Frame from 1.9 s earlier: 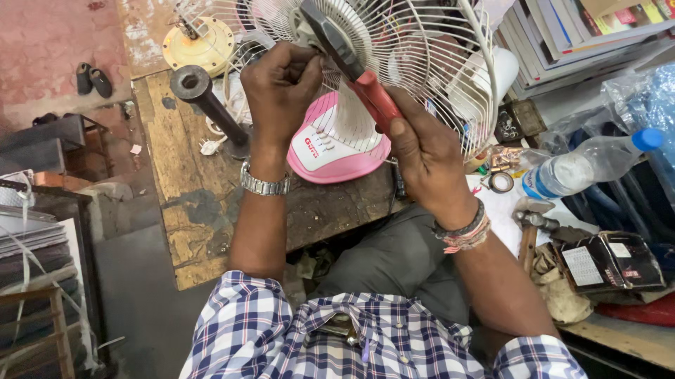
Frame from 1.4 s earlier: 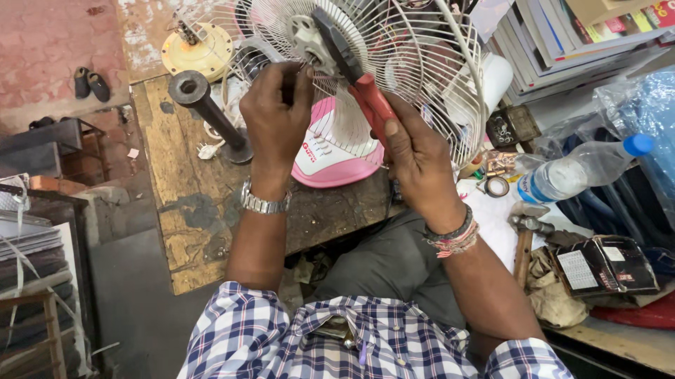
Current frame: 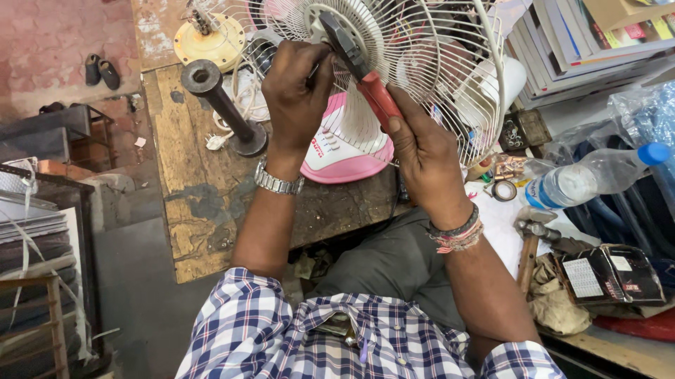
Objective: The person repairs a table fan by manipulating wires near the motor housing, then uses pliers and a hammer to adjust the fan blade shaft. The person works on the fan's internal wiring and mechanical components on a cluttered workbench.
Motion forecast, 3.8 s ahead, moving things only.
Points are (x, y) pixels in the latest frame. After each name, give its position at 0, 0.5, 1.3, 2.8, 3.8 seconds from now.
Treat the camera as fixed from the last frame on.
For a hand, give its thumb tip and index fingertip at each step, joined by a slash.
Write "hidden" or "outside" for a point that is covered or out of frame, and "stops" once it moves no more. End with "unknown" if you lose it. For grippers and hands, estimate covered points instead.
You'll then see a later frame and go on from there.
red-handled pliers: (367, 78) (367, 79) (380, 85) (366, 61) (354, 63)
left hand: (330, 55)/(326, 50) (330, 57)/(325, 51) (322, 65)/(314, 69) (326, 52)/(321, 64) (320, 64)/(319, 76)
right hand: (389, 121)/(395, 86) (389, 123)/(394, 87) (403, 127)/(405, 92) (397, 99)/(395, 66) (386, 100)/(384, 59)

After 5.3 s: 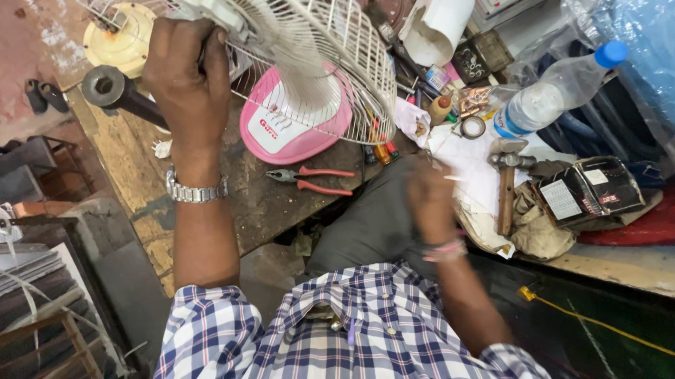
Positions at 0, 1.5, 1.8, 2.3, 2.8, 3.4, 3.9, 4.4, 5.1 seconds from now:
pink and white table fan: (295, 53) (246, 53) (244, 53) (244, 56) (242, 59) (244, 54) (245, 56) (249, 62) (250, 63)
ball-peen hammer with wooden handle: (507, 184) (265, 56) (257, 39) (243, 54) (275, 40) (351, 169) (341, 183) stops
dark flanged metal pipe: (132, 101) (132, 101) (132, 101) (132, 101) (132, 101) (132, 101) (132, 101) (132, 101) (151, 126)
left hand: (214, 36)/(210, 32) (220, 64)/(244, 77) (218, 65)/(243, 82) (217, 67)/(246, 85) (215, 74)/(244, 90) (213, 49)/(242, 65) (227, 55)/(218, 68) (207, 55)/(202, 54) (154, 94)/(99, 87)
right hand: (411, 175)/(414, 163) (300, 104)/(294, 49) (286, 87)/(278, 32) (287, 94)/(275, 41) (301, 94)/(299, 42) (356, 189)/(362, 162) (348, 203)/(351, 177) stops

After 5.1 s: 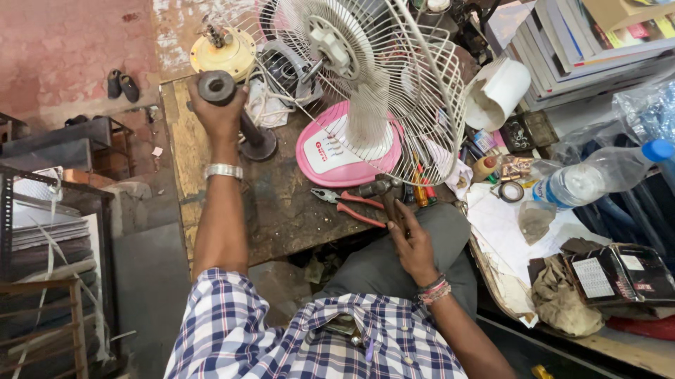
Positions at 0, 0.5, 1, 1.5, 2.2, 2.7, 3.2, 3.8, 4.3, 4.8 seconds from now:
ball-peen hammer with wooden handle: (389, 204) (393, 200) (390, 176) (394, 106) (387, 89) (429, 79) (407, 79) (407, 82) (392, 83) (394, 105)
dark flanged metal pipe: (237, 114) (313, 142) (316, 126) (316, 128) (328, 130) (328, 129) (321, 130) (318, 132) (312, 125) (293, 155)
left hand: (248, 89)/(207, 72) (336, 118)/(287, 73) (344, 109)/(317, 75) (355, 108)/(308, 77) (365, 107)/(300, 77) (365, 108)/(300, 76) (357, 104)/(289, 74) (355, 101)/(289, 69) (352, 107)/(286, 73) (319, 130)/(258, 104)
right hand: (390, 226)/(397, 202) (394, 222)/(402, 198) (389, 211)/(407, 176) (393, 153)/(413, 113) (397, 136)/(410, 96) (411, 133)/(432, 92) (409, 133)/(432, 91) (412, 143)/(435, 103) (395, 143)/(409, 104) (399, 155)/(415, 118)

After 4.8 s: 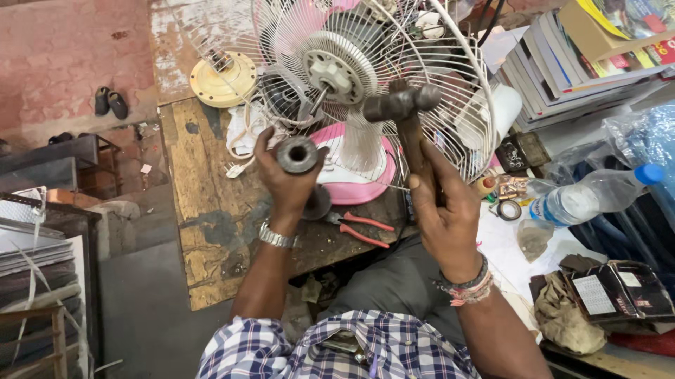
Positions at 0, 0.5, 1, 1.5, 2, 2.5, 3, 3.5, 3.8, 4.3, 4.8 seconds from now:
ball-peen hammer with wooden handle: (409, 133) (397, 165) (370, 230) (367, 231) (366, 231) (366, 231) (367, 230) (367, 230) (368, 230) (409, 210) (415, 128)
dark flanged metal pipe: (306, 178) (254, 182) (253, 175) (253, 175) (253, 175) (253, 175) (253, 175) (253, 175) (253, 175) (303, 166) (333, 155)
left hand: (327, 152)/(268, 128) (265, 159)/(218, 143) (332, 94)/(316, 80) (324, 90)/(316, 98) (291, 92)/(299, 112) (323, 110)/(316, 116) (328, 95)/(317, 97) (331, 106)/(311, 92) (257, 178)/(182, 180) (323, 153)/(277, 121) (354, 134)/(326, 101)
right hand: (414, 180)/(429, 145) (402, 204)/(414, 174) (376, 252)/(381, 230) (374, 253)/(377, 233) (373, 254)/(376, 234) (374, 254)/(376, 234) (374, 254)/(377, 234) (374, 253)/(376, 233) (376, 255)/(378, 235) (410, 243)/(422, 218) (416, 174)/(433, 138)

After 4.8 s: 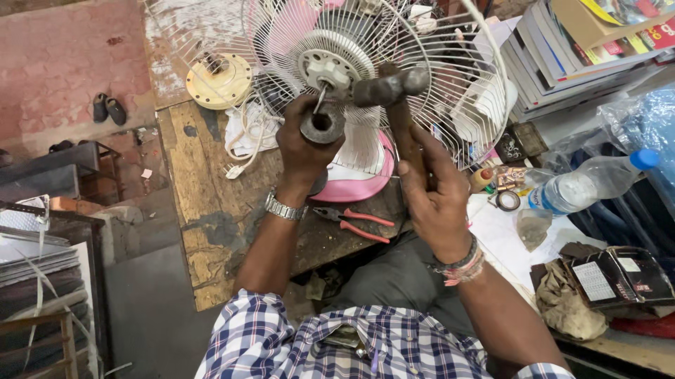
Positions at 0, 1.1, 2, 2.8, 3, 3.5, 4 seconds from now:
ball-peen hammer with wooden handle: (400, 119) (389, 98) (365, 109) (378, 104) (394, 95) (390, 99) (382, 165)
dark flanged metal pipe: (319, 148) (315, 151) (315, 153) (310, 152) (309, 153) (303, 150) (266, 184)
left hand: (342, 129)/(311, 96) (339, 127)/(307, 100) (342, 131)/(306, 104) (336, 124)/(297, 100) (337, 125)/(298, 101) (332, 123)/(289, 100) (283, 155)/(239, 139)
right hand: (403, 165)/(418, 128) (396, 147)/(409, 109) (387, 149)/(396, 114) (392, 152)/(397, 118) (406, 144)/(416, 109) (401, 141)/(408, 107) (385, 201)/(395, 171)

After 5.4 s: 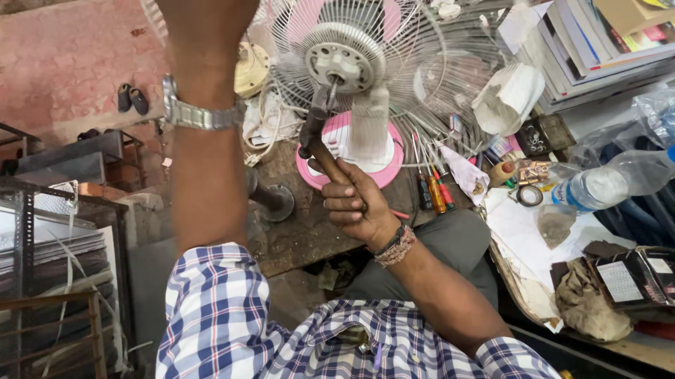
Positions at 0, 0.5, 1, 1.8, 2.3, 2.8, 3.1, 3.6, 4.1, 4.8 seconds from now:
ball-peen hammer with wooden handle: (327, 161) (335, 151) (335, 168) (383, 227) (381, 224) (379, 225) (362, 194) (343, 134) (350, 139) (368, 225)
right hand: (342, 162)/(315, 154) (352, 157)/(326, 150) (353, 177)/(329, 170) (396, 236)/(396, 253) (391, 237)/(387, 244) (389, 237)/(378, 230) (375, 205)/(361, 208) (358, 152)/(348, 159) (362, 165)/(355, 170) (372, 238)/(364, 228)

